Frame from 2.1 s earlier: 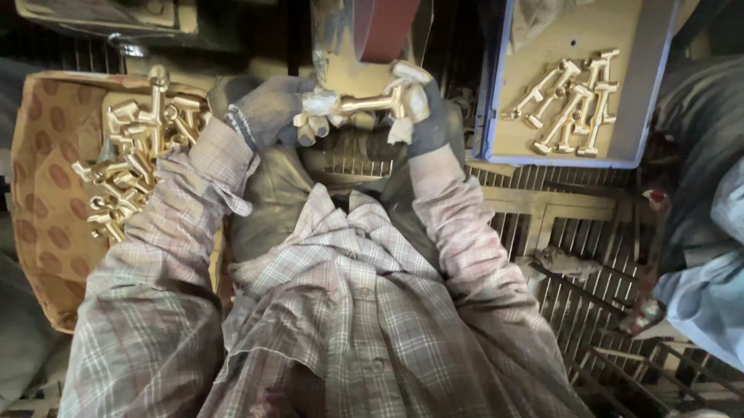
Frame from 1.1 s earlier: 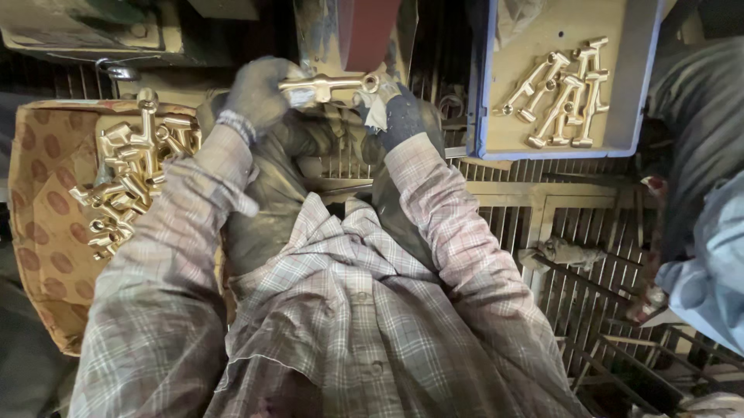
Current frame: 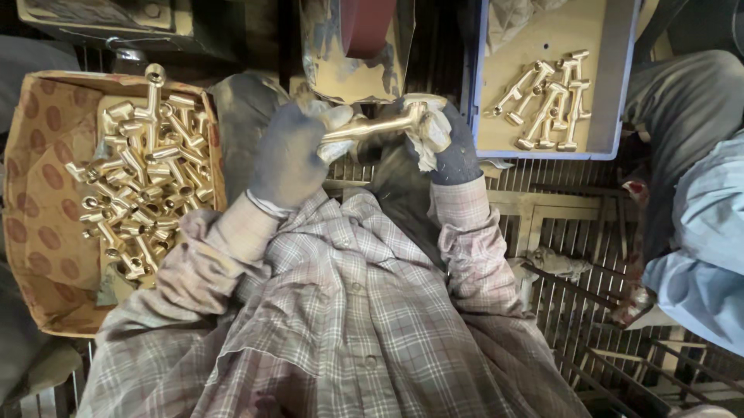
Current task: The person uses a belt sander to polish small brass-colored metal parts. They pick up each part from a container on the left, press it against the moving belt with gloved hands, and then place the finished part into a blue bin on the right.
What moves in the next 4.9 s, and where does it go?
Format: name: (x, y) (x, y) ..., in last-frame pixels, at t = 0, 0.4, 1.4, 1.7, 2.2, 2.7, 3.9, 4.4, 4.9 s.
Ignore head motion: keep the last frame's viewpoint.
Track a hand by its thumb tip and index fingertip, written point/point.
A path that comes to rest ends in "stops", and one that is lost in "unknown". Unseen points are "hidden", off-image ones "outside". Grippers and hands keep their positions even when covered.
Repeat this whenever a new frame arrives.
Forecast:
brass tap fitting: (372, 127) (360, 102) (337, 58) (344, 66) (351, 70) (340, 62) (337, 57) (349, 75) (339, 54)
left hand: (333, 146)/(345, 112) (316, 116)/(323, 79) (307, 60)/(312, 42) (298, 56)/(312, 53) (301, 82)/(304, 70) (312, 60)/(310, 45) (303, 55)/(305, 41) (300, 85)/(317, 54) (317, 69)/(311, 47)
right hand: (426, 121)/(422, 101) (413, 98)/(408, 70) (393, 65)/(387, 52) (398, 74)/(392, 62) (408, 61)/(408, 39) (399, 58)/(395, 47) (395, 69)/(392, 53) (404, 77)/(397, 59) (399, 59)/(399, 42)

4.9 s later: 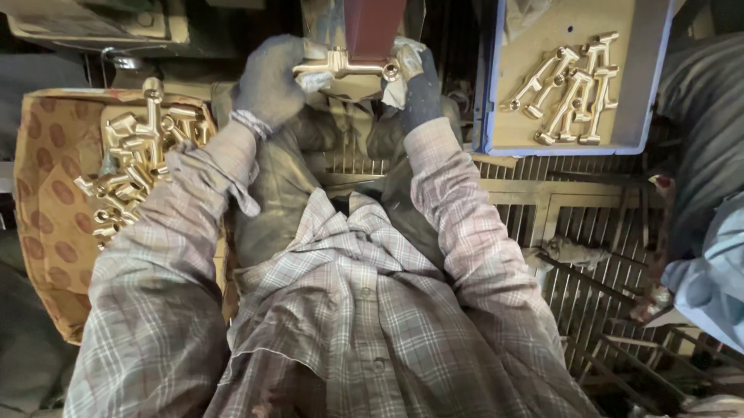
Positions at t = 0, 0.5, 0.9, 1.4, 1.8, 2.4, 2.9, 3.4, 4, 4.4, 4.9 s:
brass tap fitting: (346, 69) (350, 84) (349, 79) (355, 89) (349, 79) (350, 88) (357, 74) (353, 82) (363, 103) (411, 198) (411, 199)
left hand: (325, 87)/(318, 66) (320, 77)/(321, 80) (314, 86)/(321, 65) (315, 80)/(318, 79) (320, 89)/(317, 66) (312, 86)/(317, 75) (322, 87)/(324, 64) (317, 82)/(322, 68) (331, 87)/(353, 99) (371, 203)/(389, 206) (409, 219)/(413, 208)
right hand: (408, 69)/(408, 51) (407, 81)/(402, 69) (416, 74)/(408, 63) (412, 80)/(399, 75) (410, 82)/(407, 65) (403, 84)/(394, 80) (413, 68)/(410, 53) (403, 75)/(398, 69) (416, 79)/(411, 68) (376, 220)/(376, 211) (502, 202)/(487, 208)

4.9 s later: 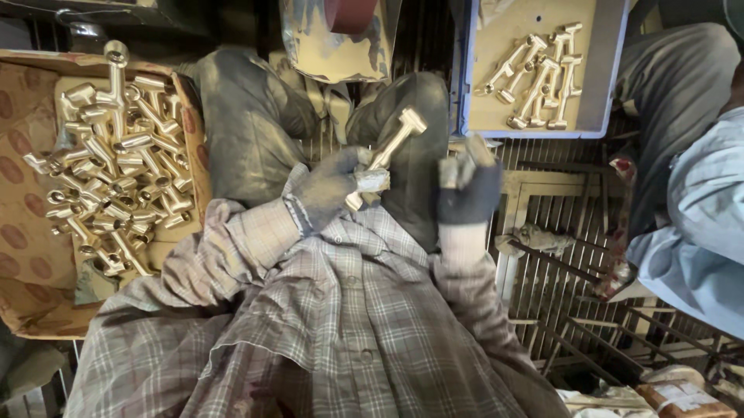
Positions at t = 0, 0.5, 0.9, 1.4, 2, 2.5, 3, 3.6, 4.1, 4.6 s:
brass tap fitting: (385, 157) (363, 145) (329, 70) (301, 33) (310, 45) (304, 33) (316, 55) (304, 21) (305, 30) (312, 14)
left hand: (383, 177)/(387, 167) (360, 173)/(365, 146) (275, 93)/(291, 54) (279, 35)/(273, 15) (289, 52)/(278, 22) (273, 41)/(270, 21) (262, 72)/(281, 28) (278, 28)/(274, 8) (273, 9)/(273, 13) (276, 21)/outside
right hand: (475, 157)/(461, 164) (411, 116)/(394, 91) (398, 59)/(377, 53) (367, 38)/(354, 31) (367, 26)/(360, 10) (364, 40)/(356, 28) (377, 42)/(365, 23) (370, 26)/(366, 7) (365, 33)/(364, 16) (374, 16)/outside

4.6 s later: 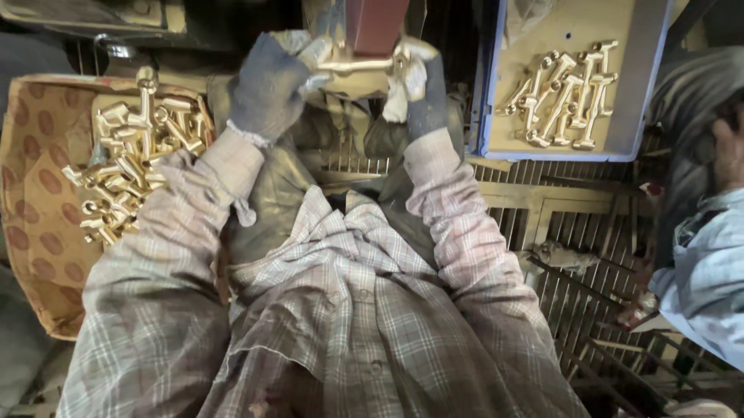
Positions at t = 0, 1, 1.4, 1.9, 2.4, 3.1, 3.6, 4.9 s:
brass tap fitting: (355, 65) (359, 95) (347, 78) (347, 74) (349, 85) (347, 81) (361, 83) (352, 67)
left hand: (322, 75)/(326, 50) (304, 108)/(326, 72) (320, 90)/(313, 71) (316, 66)/(317, 68) (316, 86)/(316, 64) (315, 81)/(315, 77) (319, 95)/(316, 80) (323, 83)/(332, 48)
right hand: (412, 64)/(410, 46) (414, 93)/(409, 73) (416, 61)/(407, 46) (405, 74)/(396, 66) (403, 94)/(402, 70) (401, 83)/(394, 73) (433, 71)/(414, 56) (430, 51)/(407, 44)

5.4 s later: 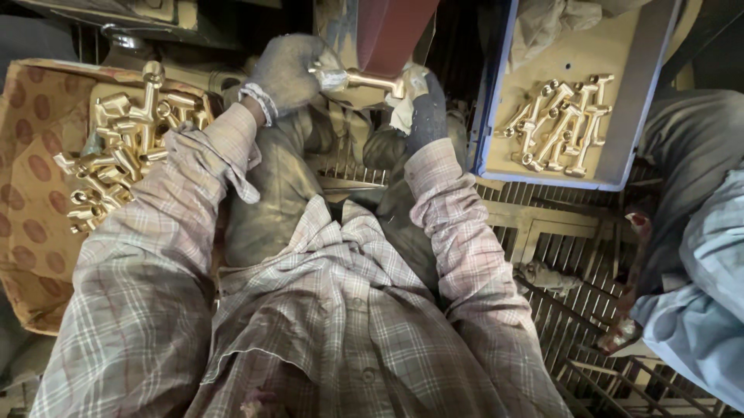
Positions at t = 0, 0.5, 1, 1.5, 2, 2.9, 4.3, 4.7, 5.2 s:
brass tap fitting: (358, 79) (367, 79) (359, 77) (373, 103) (241, 185) hidden hidden hidden hidden
brass tap fitting: (531, 127) (531, 127) (531, 127) (531, 127) (531, 127) (531, 127) (563, 146) (439, 170) (394, 157)
left hand: (327, 82)/(332, 69) (332, 89)/(336, 73) (323, 82)/(329, 63) (335, 113)/(347, 130) (221, 165)/(241, 156) (292, 134)/(284, 127) (335, 175)/(325, 144) (400, 181)/(423, 150) (343, 183)/(349, 169)
right hand: (415, 79)/(408, 71) (427, 69)/(417, 63) (418, 71)/(407, 77) (421, 86)/(409, 90) (420, 111)/(414, 105) (515, 134)/(525, 121) (563, 147)/(566, 147) (450, 168)/(452, 157) (453, 187)/(472, 166)

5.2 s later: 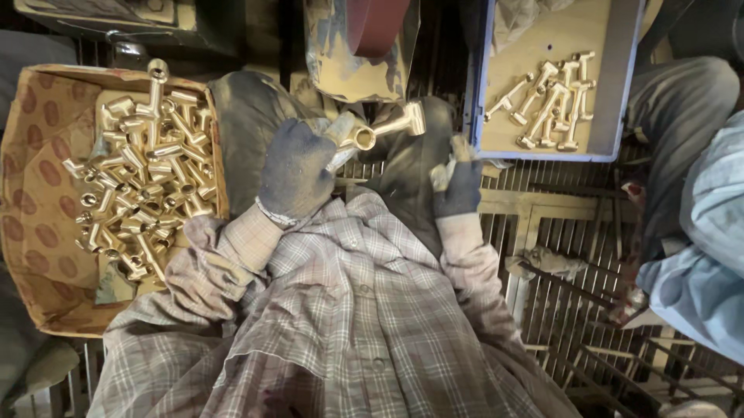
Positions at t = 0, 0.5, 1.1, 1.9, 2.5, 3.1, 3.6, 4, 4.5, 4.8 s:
brass tap fitting: (374, 132) (361, 109) (333, 57) (342, 79) (336, 66) (354, 73) (338, 54) (338, 57) (345, 52) (336, 50)
left hand: (326, 164)/(330, 150) (332, 126)/(334, 97) (305, 63)/(310, 41) (332, 83)/(320, 39) (316, 70)/(311, 58) (321, 85)/(302, 82) (309, 46)/(308, 36) (308, 37)/(308, 36) (316, 54)/(310, 27) (304, 51)/(311, 32)
right hand: (440, 163)/(457, 140) (417, 90)/(406, 71) (397, 70)/(392, 55) (401, 60)/(391, 53) (393, 66)/(381, 60) (421, 52)/(410, 34) (398, 58)/(401, 42) (395, 61)/(386, 55) (402, 46)/(398, 28) (391, 45)/(386, 33)

